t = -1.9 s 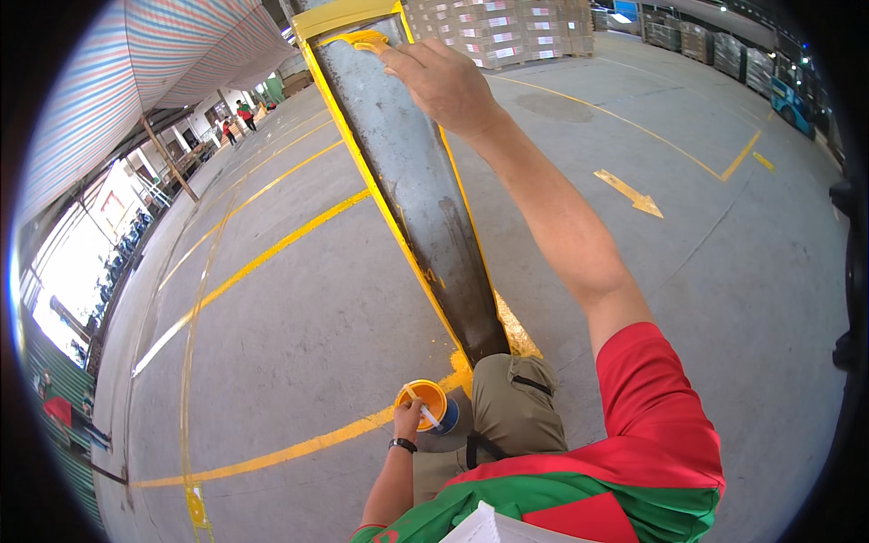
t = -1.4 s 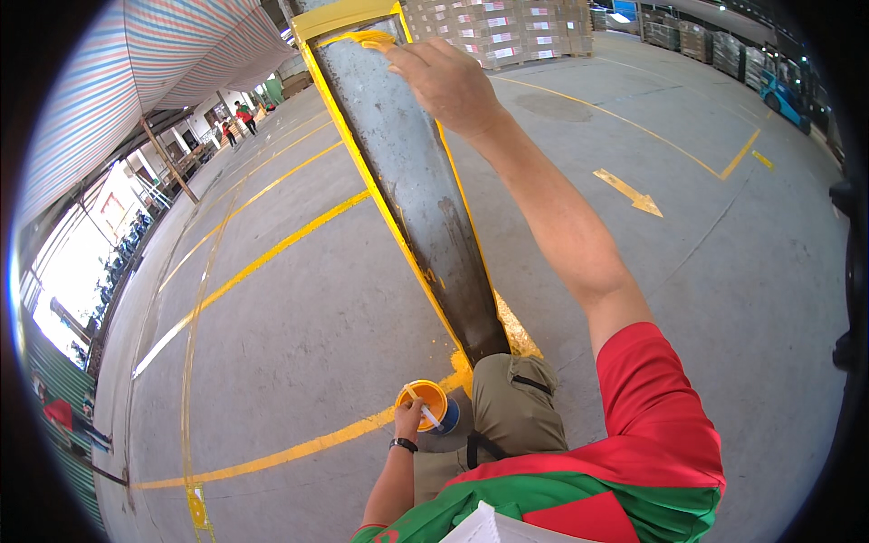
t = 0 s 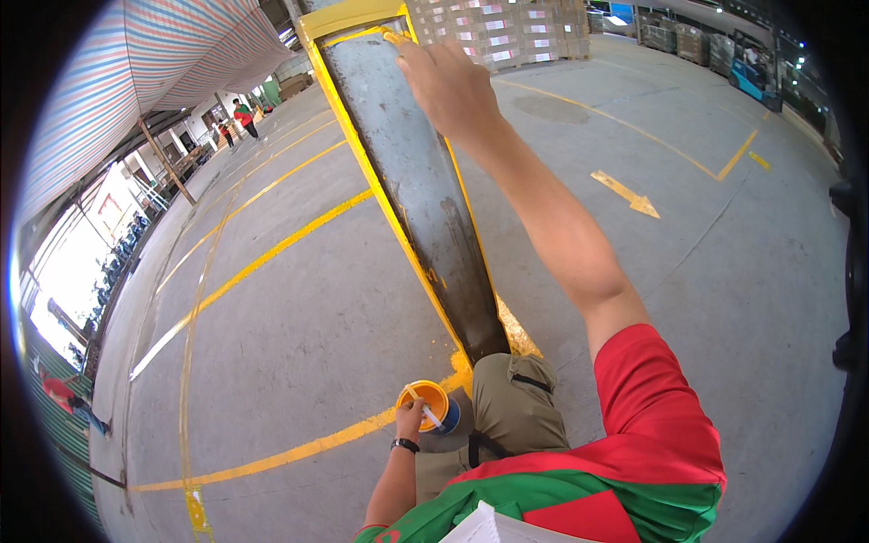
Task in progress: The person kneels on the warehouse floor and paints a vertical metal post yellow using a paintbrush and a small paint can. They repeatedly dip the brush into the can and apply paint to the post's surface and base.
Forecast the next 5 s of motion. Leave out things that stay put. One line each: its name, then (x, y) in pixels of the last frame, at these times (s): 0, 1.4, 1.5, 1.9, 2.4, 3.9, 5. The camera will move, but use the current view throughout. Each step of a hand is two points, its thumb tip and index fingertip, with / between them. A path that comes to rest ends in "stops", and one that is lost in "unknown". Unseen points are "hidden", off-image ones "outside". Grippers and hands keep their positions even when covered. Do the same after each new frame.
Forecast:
paintbrush with yellow paint: (398, 41) (399, 38) (399, 38) (392, 47) (396, 42) (363, 59) (364, 92)
right hand: (403, 69)/(402, 53) (433, 70)/(415, 51) (427, 70)/(408, 46) (410, 82)/(400, 62) (396, 70)/(398, 60) (403, 89)/(382, 78) (400, 121)/(381, 112)

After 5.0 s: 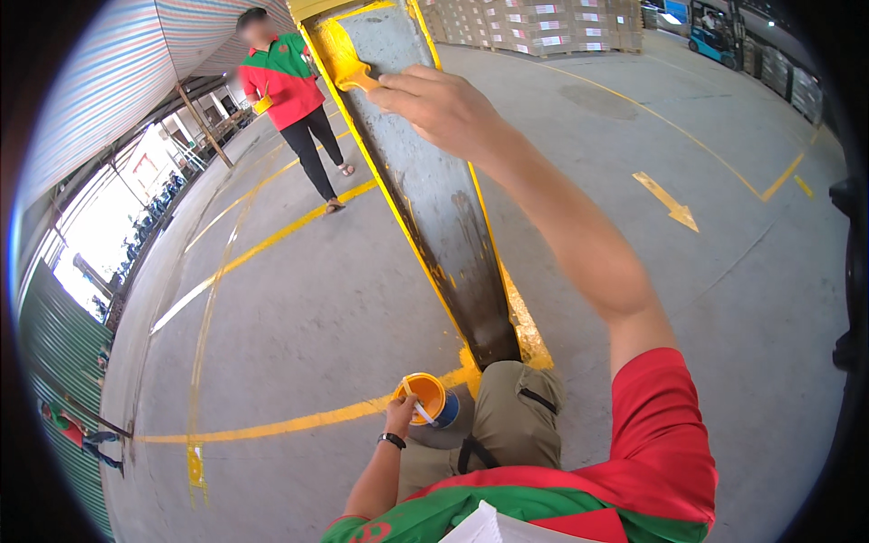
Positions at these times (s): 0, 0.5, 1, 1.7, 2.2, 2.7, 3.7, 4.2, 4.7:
paintbrush with yellow paint: (357, 76) (366, 84) (371, 100) (469, 298) (447, 347) (448, 394) (478, 426) (493, 411) (490, 406)
blue paint can with handle: (428, 400) (428, 400) (427, 400) (434, 396) (410, 421) (375, 416) (381, 387) (399, 379) (404, 373)
left hand: (413, 394)/(418, 399) (415, 392)/(420, 398) (413, 396)/(416, 395) (408, 394)/(414, 398) (387, 406)/(393, 409) (320, 403)/(328, 397) (319, 342)/(327, 352) (343, 339)/(344, 335) (359, 328)/(359, 323)
right hand: (399, 107)/(376, 98) (383, 71)/(376, 60) (411, 122)/(396, 111) (494, 300)/(492, 289) (455, 334)/(458, 330) (434, 369)/(432, 369) (450, 377)/(452, 387) (464, 360)/(471, 370) (458, 358)/(466, 364)

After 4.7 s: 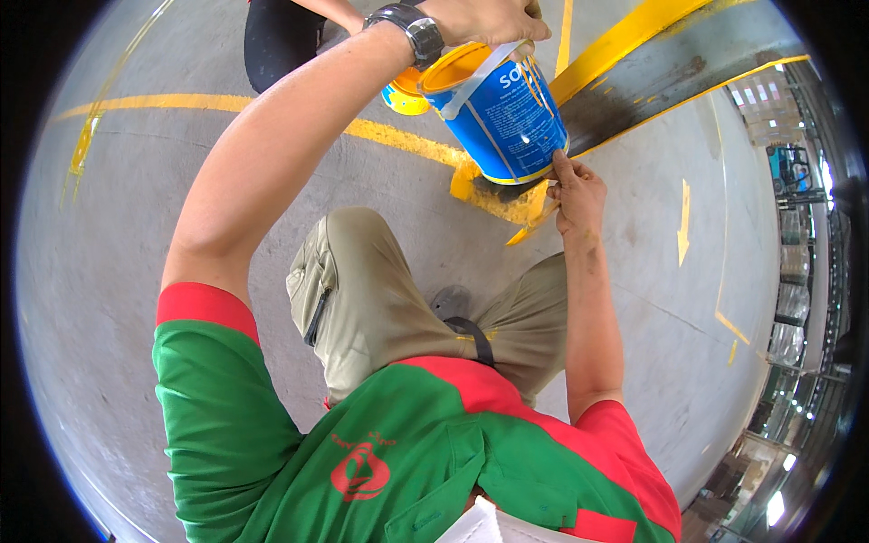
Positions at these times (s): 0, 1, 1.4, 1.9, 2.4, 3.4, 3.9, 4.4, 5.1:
paintbrush with yellow paint: (536, 221) (563, 197) (564, 190) (568, 180) (556, 185) (561, 190) (564, 146) (565, 90) (602, 110)
blue paint can with handle: (500, 111) (502, 99) (497, 94) (497, 88) (488, 85) (484, 115) (504, 115) (512, 142) (528, 127)
left hand: (541, 29)/(525, 24) (517, 20)/(503, 16) (513, 8)/(493, 14) outside/(486, 5) outside (538, 28)/(520, 29) (523, 55)/(513, 50) (507, 96)/(506, 87) (535, 77)/(531, 71)
right hand: (556, 150)/(551, 162) (572, 123)/(572, 135) (570, 114)/(572, 126) (574, 104)/(576, 116) (566, 114)/(564, 122) (601, 158)/(581, 152) (680, 100)/(672, 87) (583, 85)/(576, 78) (637, 103)/(627, 105)

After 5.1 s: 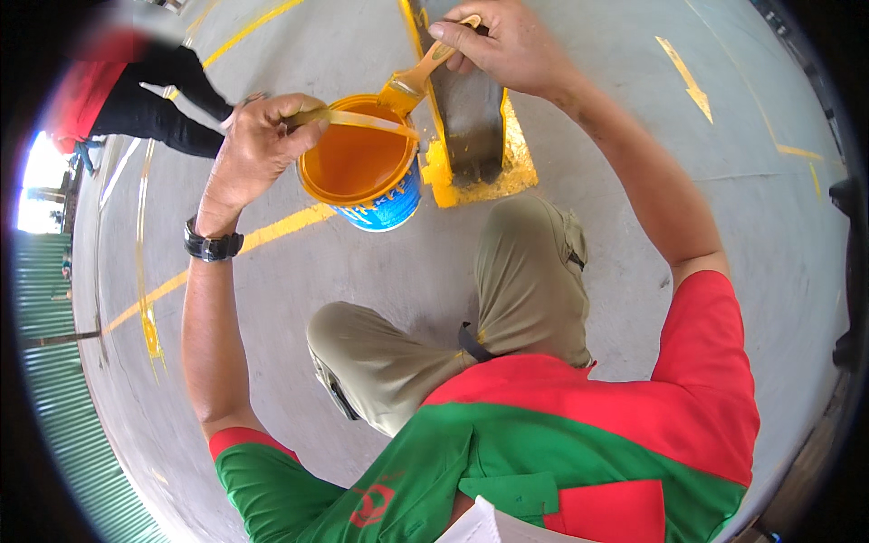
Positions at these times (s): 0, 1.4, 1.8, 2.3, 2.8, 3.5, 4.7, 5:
blue paint can with handle: (364, 164) (338, 208) (323, 213) (325, 239) stops
left hand: (322, 125)/(322, 118) (304, 192)/(302, 193) (287, 204)/(286, 205) (289, 235)/(288, 235) stops

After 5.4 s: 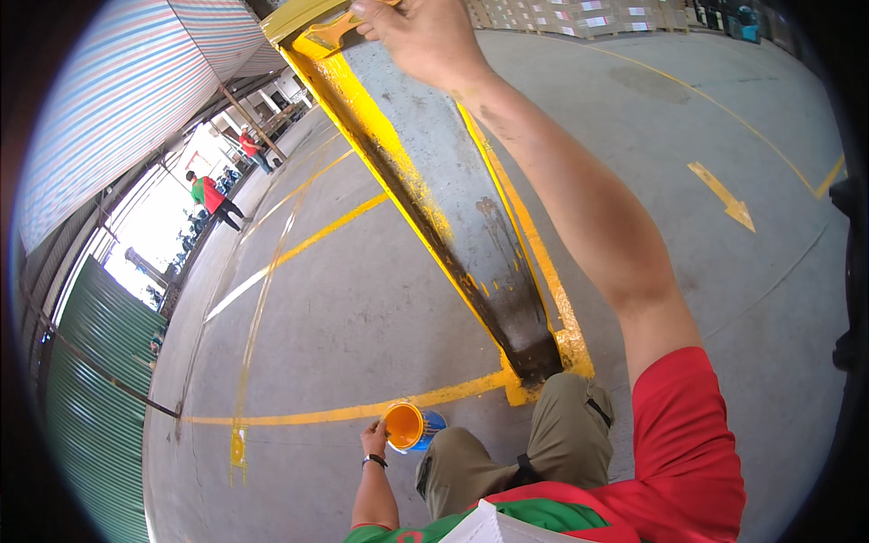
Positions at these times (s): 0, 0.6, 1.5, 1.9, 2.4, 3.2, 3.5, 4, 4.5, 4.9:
paintbrush with yellow paint: (335, 30) (374, 29) (350, 46) (357, 41) (364, 35) (380, 32) (376, 30) (355, 41) (369, 45) (368, 33)
right hand: (357, 7)/(356, 6) (405, 21)/(399, 14) (396, 72)/(375, 56) (406, 70)/(383, 59) (409, 62)/(383, 46) (419, 57)/(394, 41) (415, 57)/(391, 46) (393, 82)/(370, 80) (399, 92)/(389, 87) (396, 81)/(387, 75)

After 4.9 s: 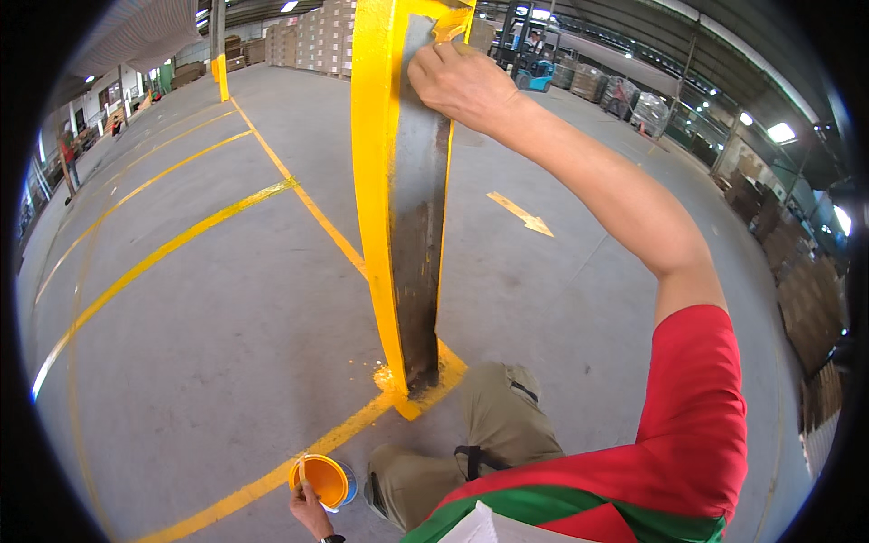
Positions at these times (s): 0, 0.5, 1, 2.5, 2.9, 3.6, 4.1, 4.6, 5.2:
paintbrush with yellow paint: (449, 30) (453, 35) (452, 34) (454, 28) (451, 31) (469, 34) (466, 40) (427, 103) (416, 156)
blue paint can with handle: (324, 483) (323, 484) (322, 485) (323, 484) (323, 484) (325, 483) (321, 486) (293, 480) (338, 445)
left hand: (305, 482)/(308, 482) (305, 484)/(301, 480) (305, 484)/(297, 480) (306, 484)/(305, 480) (304, 482)/(298, 475) (299, 485)/(301, 485) (288, 482)/(293, 485) (260, 470)/(265, 474) (273, 411)/(275, 416)
right hand: (438, 78)/(436, 69) (441, 84)/(442, 79) (444, 77)/(442, 69) (435, 71)/(435, 63) (448, 76)/(443, 67) (481, 66)/(485, 49) (477, 76)/(477, 60) (446, 132)/(442, 115) (434, 178)/(414, 161)

